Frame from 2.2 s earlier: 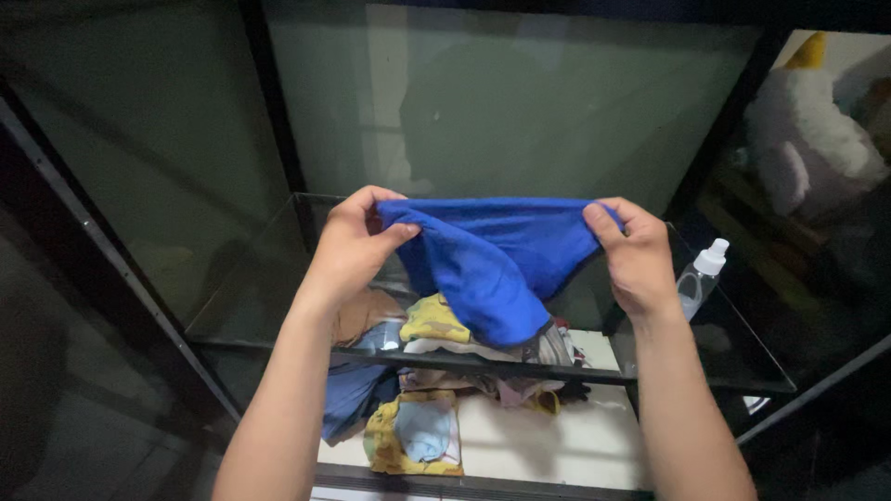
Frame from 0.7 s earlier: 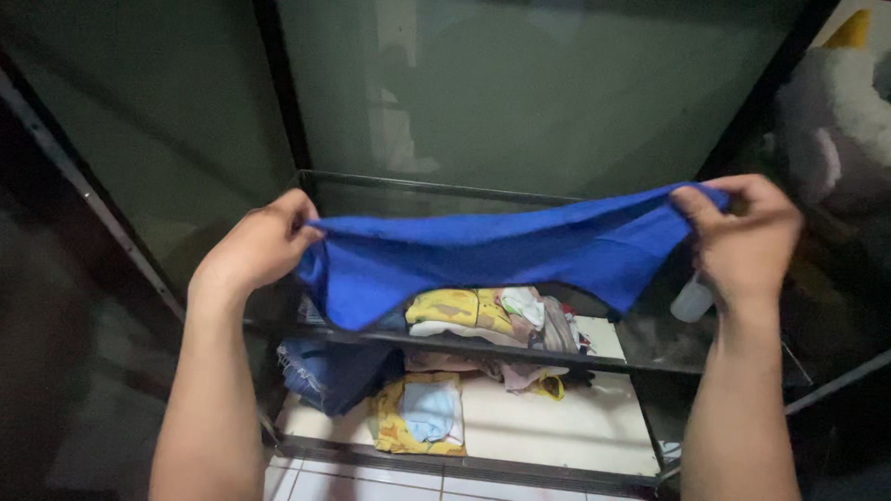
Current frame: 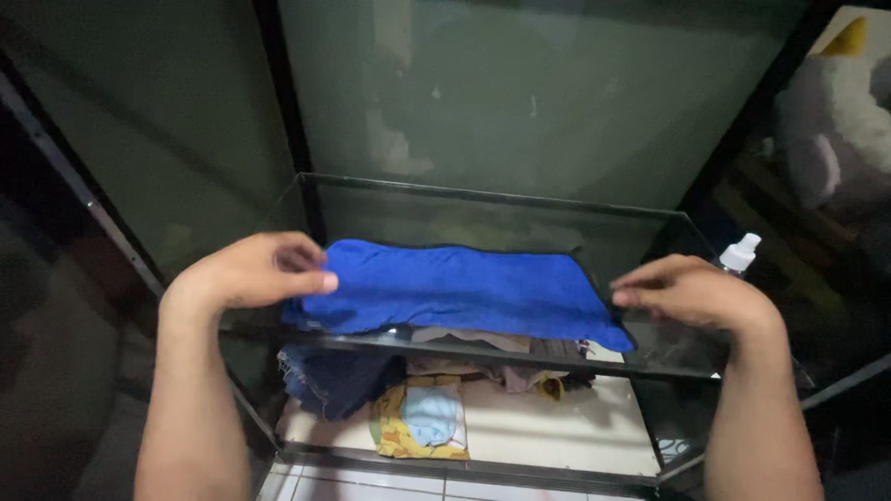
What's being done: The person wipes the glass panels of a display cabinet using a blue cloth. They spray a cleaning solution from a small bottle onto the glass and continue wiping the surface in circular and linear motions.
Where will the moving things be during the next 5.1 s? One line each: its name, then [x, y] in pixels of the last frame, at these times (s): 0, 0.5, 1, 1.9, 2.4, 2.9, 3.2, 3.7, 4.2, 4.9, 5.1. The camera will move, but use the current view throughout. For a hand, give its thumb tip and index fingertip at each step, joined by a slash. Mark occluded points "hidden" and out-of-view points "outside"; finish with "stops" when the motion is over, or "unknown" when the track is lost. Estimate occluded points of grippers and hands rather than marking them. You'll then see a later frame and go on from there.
blue cloth with black trim: [459, 291] [462, 296] [456, 286] [484, 281] [532, 324] [535, 292] [544, 287] [522, 302] [537, 310] [520, 316] [515, 282]
left hand: [332, 277]/[320, 258] [344, 265]/[337, 240] [321, 215]/[322, 225] [347, 214]/[346, 236] [506, 254]/[508, 264] [485, 289]/[488, 223] [491, 301]/[479, 272] [490, 267]/[476, 241] [514, 287]/[482, 247] [487, 240]/[484, 232] [460, 215]/[461, 220]
right hand: [618, 299]/[622, 295] [575, 285]/[594, 286] [610, 253]/[606, 251] [639, 215]/[640, 234] [521, 263]/[525, 269] [568, 255]/[562, 239] [610, 231]/[607, 214] [576, 275]/[577, 218] [546, 264]/[543, 265] [566, 314]/[553, 290] [582, 267]/[581, 248]

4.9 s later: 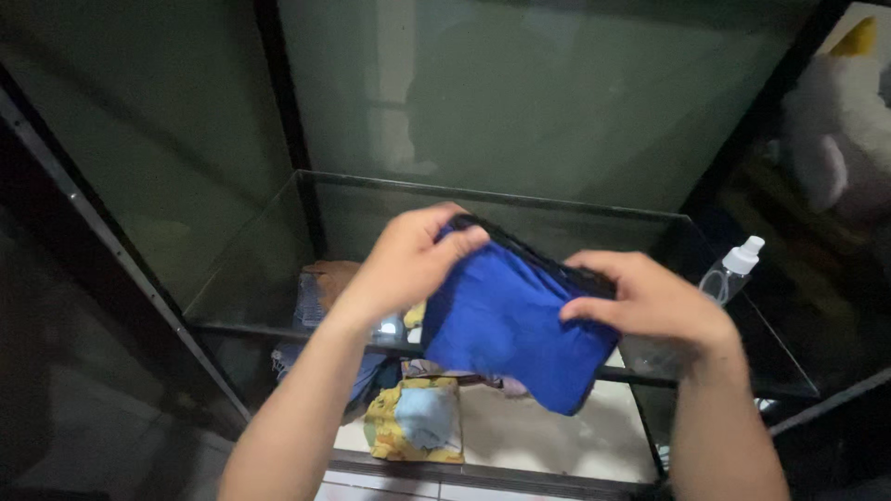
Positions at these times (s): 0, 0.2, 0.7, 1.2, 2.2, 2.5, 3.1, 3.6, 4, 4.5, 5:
blue cloth with black trim: [515, 317] [510, 282] [513, 299] [520, 299] [507, 264] [537, 293] [520, 203] [618, 110] [581, 60] [531, 33] [512, 42]
left hand: [481, 239]/[478, 230] [454, 213]/[454, 217] [496, 253]/[477, 240] [486, 300]/[455, 252] [502, 207]/[500, 193] [547, 236]/[504, 168] [455, 163]/[436, 166] [398, 180]/[387, 145] [392, 115]/[374, 41] [385, 110]/[375, 39] [385, 109]/[379, 42]
right hand: [562, 315]/[548, 290] [579, 267]/[578, 247] [547, 240]/[555, 247] [541, 262]/[543, 243] [504, 286]/[526, 226] [537, 257]/[557, 217] [529, 178]/[516, 180] [615, 102]/[642, 101] [544, 67]/[588, 42] [529, 62]/[541, 25] [508, 80]/[509, 51]

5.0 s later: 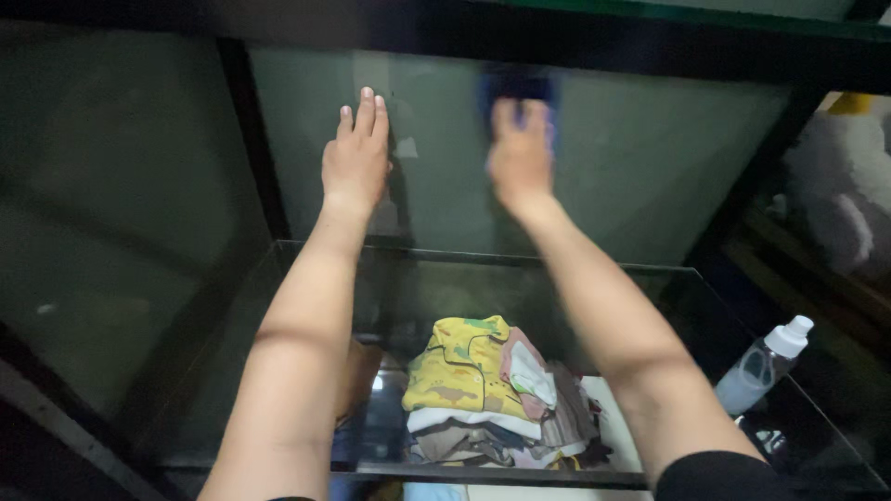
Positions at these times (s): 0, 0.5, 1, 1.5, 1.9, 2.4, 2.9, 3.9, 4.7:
blue cloth with black trim: [518, 97] [519, 80] [728, 111] [629, 233] [465, 131] [536, 228] [510, 138] [535, 84] [660, 134]
left hand: [381, 165]/[375, 97] [365, 150]/[370, 98] [384, 160]/[364, 98] [390, 159]/[371, 96] [391, 159]/[379, 97] [372, 157]/[378, 101] [369, 153]/[374, 99] [365, 152]/[368, 99] [419, 144]/[404, 97]
right hand: [513, 135]/[514, 106] [518, 119]/[509, 71] [704, 123]/[742, 96] [617, 210]/[648, 218] [469, 173]/[460, 145] [540, 255]/[518, 245] [518, 179]/[488, 160] [565, 97]/[563, 74] [684, 92]/[704, 85]

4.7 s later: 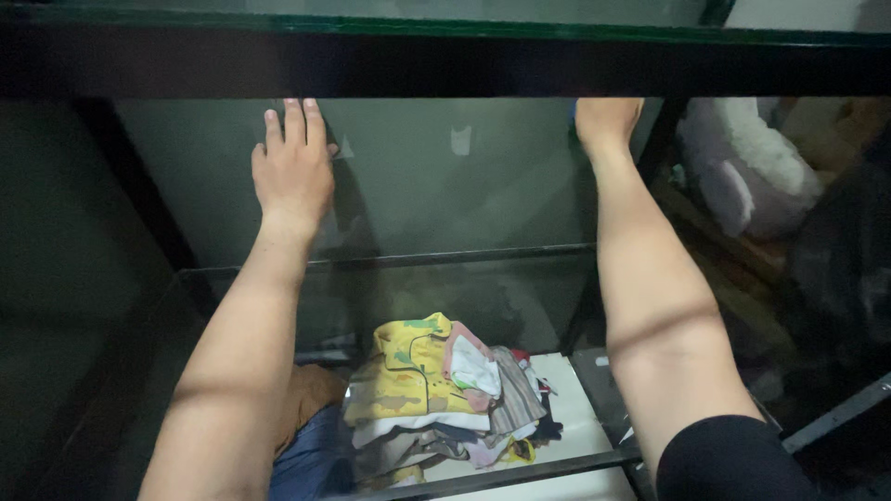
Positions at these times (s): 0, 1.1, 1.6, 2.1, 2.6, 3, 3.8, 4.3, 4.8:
blue cloth with black trim: [574, 114] [570, 216] [517, 92] [493, 105] [469, 118] [472, 108] [433, 158] [552, 214] [491, 209]
left hand: [333, 149]/[307, 101] [336, 158]/[313, 99] [334, 160]/[309, 101] [331, 157]/[309, 103] [321, 161]/[313, 104] [309, 162]/[311, 104] [312, 167]/[315, 101] [302, 172]/[311, 103] [286, 181]/[298, 109]
right hand: [588, 72]/[607, 63] [584, 193]/[594, 198] [475, 101]/[479, 90] [559, 86]/[570, 79] [484, 113]/[495, 81] [481, 145]/[488, 106] [406, 199]/[442, 163] [545, 206]/[587, 210] [478, 203]/[520, 201]

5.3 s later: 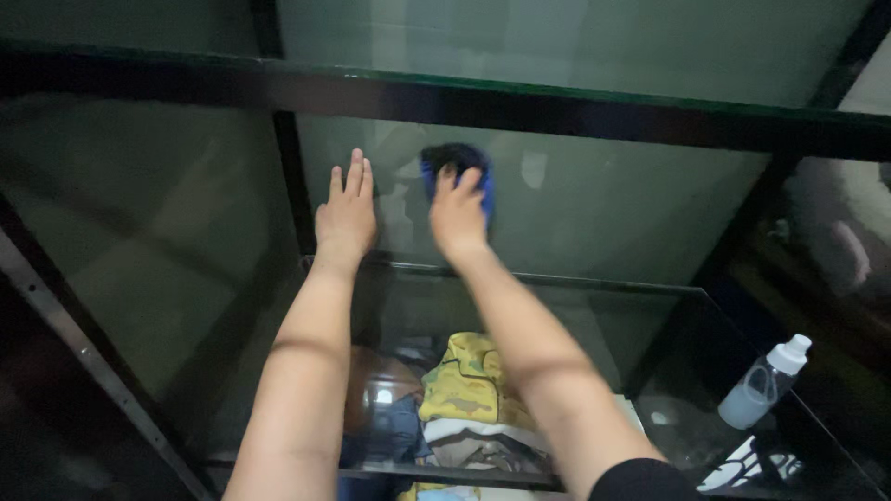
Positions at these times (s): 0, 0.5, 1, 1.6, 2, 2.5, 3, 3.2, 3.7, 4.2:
blue cloth with black trim: [457, 170] [559, 146] [457, 140] [586, 137] [414, 116] [337, 127] [354, 156] [370, 207] [370, 194] [365, 223]
left hand: [354, 209]/[362, 159] [357, 199]/[363, 158] [352, 202]/[363, 162] [355, 202]/[364, 162] [361, 215]/[368, 161] [337, 190]/[300, 139] [315, 168]/[287, 128] [318, 173]/[303, 135] [318, 182]/[309, 152] [318, 185]/[303, 167]
right hand: [452, 201]/[458, 166] [501, 145]/[513, 126] [469, 158]/[445, 128] [582, 142]/[596, 139] [433, 119]/[422, 107] [357, 110]/[354, 94] [350, 196]/[330, 176] [364, 246]/[355, 236] [378, 218]/[352, 219] [377, 252]/[343, 234]

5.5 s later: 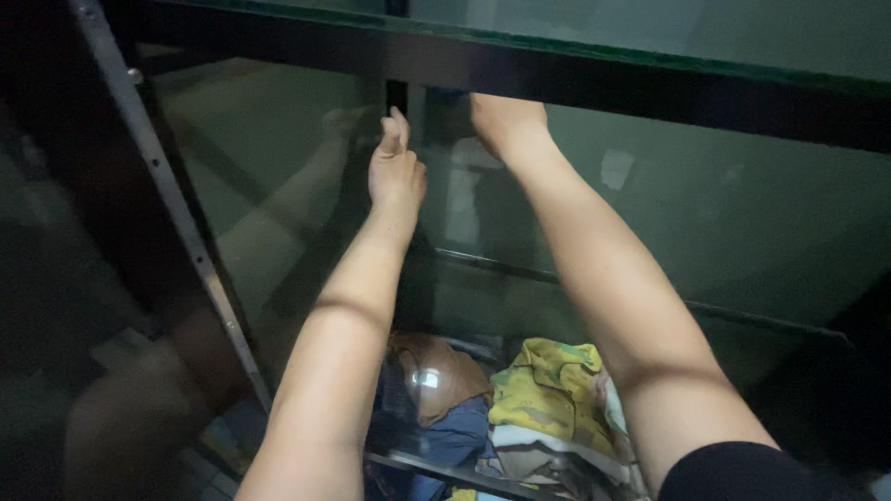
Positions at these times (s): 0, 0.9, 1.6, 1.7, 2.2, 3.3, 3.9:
blue cloth with black trim: [452, 97] hidden hidden hidden [852, 232] hidden [844, 192]
left hand: [415, 171]/[395, 165] [493, 169]/[499, 117] [516, 179]/[513, 141] [515, 177]/[509, 142] [497, 171]/[485, 124] [428, 170]/[403, 121] [423, 183]/[402, 126]
right hand: [479, 96]/[475, 85] [736, 148]/[739, 143] outside outside [818, 248]/[872, 251] [672, 115]/[725, 95] [787, 212]/[843, 183]

